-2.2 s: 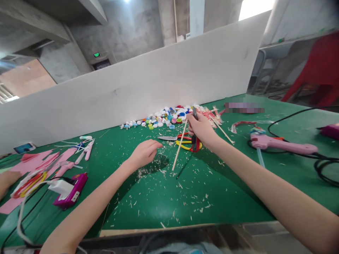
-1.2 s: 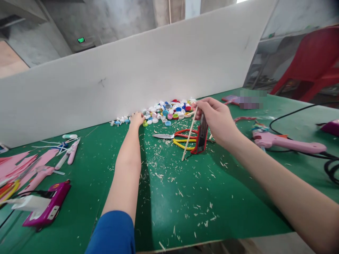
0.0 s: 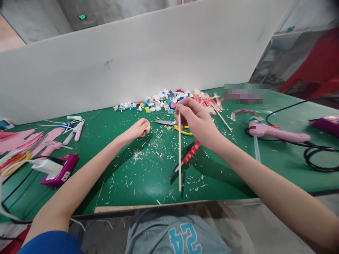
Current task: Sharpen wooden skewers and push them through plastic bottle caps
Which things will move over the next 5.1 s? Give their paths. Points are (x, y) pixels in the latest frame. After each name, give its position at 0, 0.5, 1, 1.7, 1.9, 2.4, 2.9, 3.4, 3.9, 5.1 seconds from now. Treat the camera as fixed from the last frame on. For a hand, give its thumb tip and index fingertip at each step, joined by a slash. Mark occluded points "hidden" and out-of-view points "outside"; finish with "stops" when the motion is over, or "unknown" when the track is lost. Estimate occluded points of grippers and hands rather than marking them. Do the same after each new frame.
wooden skewer: (180, 152) (167, 150) (159, 154) (161, 159) stops
white bottle cap: (147, 131) (151, 129) (153, 133) (155, 140) (151, 140) (154, 139) (158, 144) (159, 149) stops
thin metal nail: hidden (206, 129) hidden hidden hidden hidden hidden (163, 140) (160, 141) (158, 142)
left hand: (150, 123)/(149, 126) (154, 127)/(156, 129) (159, 134)/(161, 141) (159, 139)/(159, 139) (157, 142)/(156, 138) (159, 142)/(157, 138) (164, 149)/(160, 143) (165, 154)/(159, 147) (165, 154)/(160, 148) (166, 154)/(162, 146)
right hand: (178, 105)/(180, 112) (171, 116)/(174, 120) (172, 125)/(179, 130) (209, 128)/(204, 126) (209, 129)/(206, 125) (204, 128)/(206, 127) (196, 108)/(195, 112) (166, 129)/(164, 131) (162, 133)/(161, 135) (161, 135)/(158, 136)

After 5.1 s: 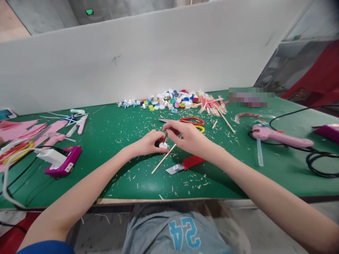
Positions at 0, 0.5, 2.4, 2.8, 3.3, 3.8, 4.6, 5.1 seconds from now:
right hand: (167, 131)/(164, 133) (167, 131)/(164, 132) (168, 133)/(163, 134) (168, 131)/(163, 132) (167, 131)/(163, 132) (167, 131)/(163, 131) (167, 132)/(163, 131) (165, 132)/(157, 131)

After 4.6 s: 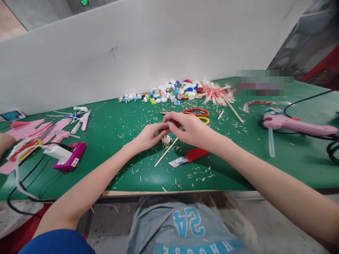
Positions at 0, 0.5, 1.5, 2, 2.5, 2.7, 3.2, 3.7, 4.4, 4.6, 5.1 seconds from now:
white bottle cap: (166, 140) (165, 140) (166, 139) (166, 140) (166, 140) (166, 140) (166, 140) (167, 139) (162, 131) (160, 129) hidden
thin metal nail: (167, 129) (166, 130) (165, 122) hidden hidden hidden hidden hidden hidden (167, 128) (165, 130)
right hand: (169, 124)/(164, 124) (167, 125)/(159, 124) (149, 95)/(149, 108) (134, 125)/(147, 127) (139, 124)/(148, 129) (144, 124)/(149, 128) (145, 124)/(150, 129) (150, 121)/(153, 128) (172, 130)/(175, 135) (171, 129)/(171, 132) (167, 132)/(170, 132)

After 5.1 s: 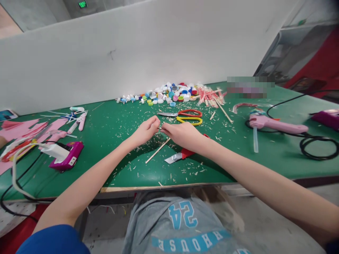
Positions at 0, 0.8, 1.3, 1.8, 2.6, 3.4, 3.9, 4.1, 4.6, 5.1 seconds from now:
wooden skewer: (160, 148) (160, 148) (160, 148) (160, 137) (170, 114) (171, 117) (168, 121) (166, 123) (166, 126) (163, 125)
white bottle cap: hidden hidden (145, 123) (138, 121) (139, 122) (141, 124) (140, 123) (139, 123) stops
thin metal nail: (162, 129) (165, 126) (169, 128) (170, 127) stops
left hand: (160, 120)/(158, 127) (140, 113)/(141, 117) (144, 112)/(148, 120) (140, 112)/(141, 117) (137, 107)/(143, 122) (142, 111)/(145, 123) (139, 111)/(143, 123) (138, 110)/(142, 123) (137, 110)/(139, 123) (137, 110)/(138, 122)
right hand: (163, 131)/(166, 131) (166, 126)/(166, 129) (169, 131)/(165, 128) (164, 134)/(162, 137) (173, 111)/(174, 112) (169, 117)/(170, 117) (166, 123)/(167, 123) (166, 126)/(164, 125) (167, 123)/(167, 127) (166, 122)/(165, 126)

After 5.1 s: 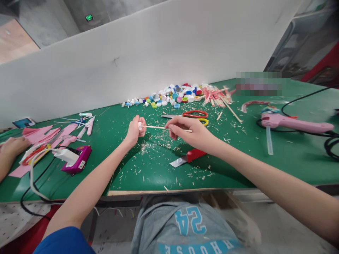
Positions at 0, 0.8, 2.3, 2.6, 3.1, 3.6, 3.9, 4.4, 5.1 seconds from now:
wooden skewer: (166, 128) (162, 130) (166, 134) (165, 135) (163, 136) (164, 133) (164, 132) (165, 135) (165, 135)
right hand: (169, 126)/(168, 129) (167, 131)/(162, 132) (168, 136)/(167, 139) (167, 137)/(167, 141) (165, 138)/(166, 142) (164, 135)/(166, 139) (165, 134)/(167, 138) (165, 136)/(167, 141) (165, 136)/(167, 141)

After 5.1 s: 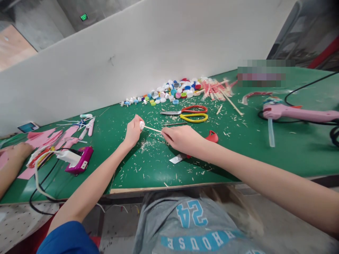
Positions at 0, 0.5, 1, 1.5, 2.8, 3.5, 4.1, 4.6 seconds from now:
left hand: (137, 115)/(143, 125) (136, 114)/(143, 125) (131, 111)/(140, 122) (135, 112)/(144, 116) (140, 113)/(146, 120) (141, 114)/(146, 121) (144, 115)/(148, 122) (144, 114)/(148, 121)

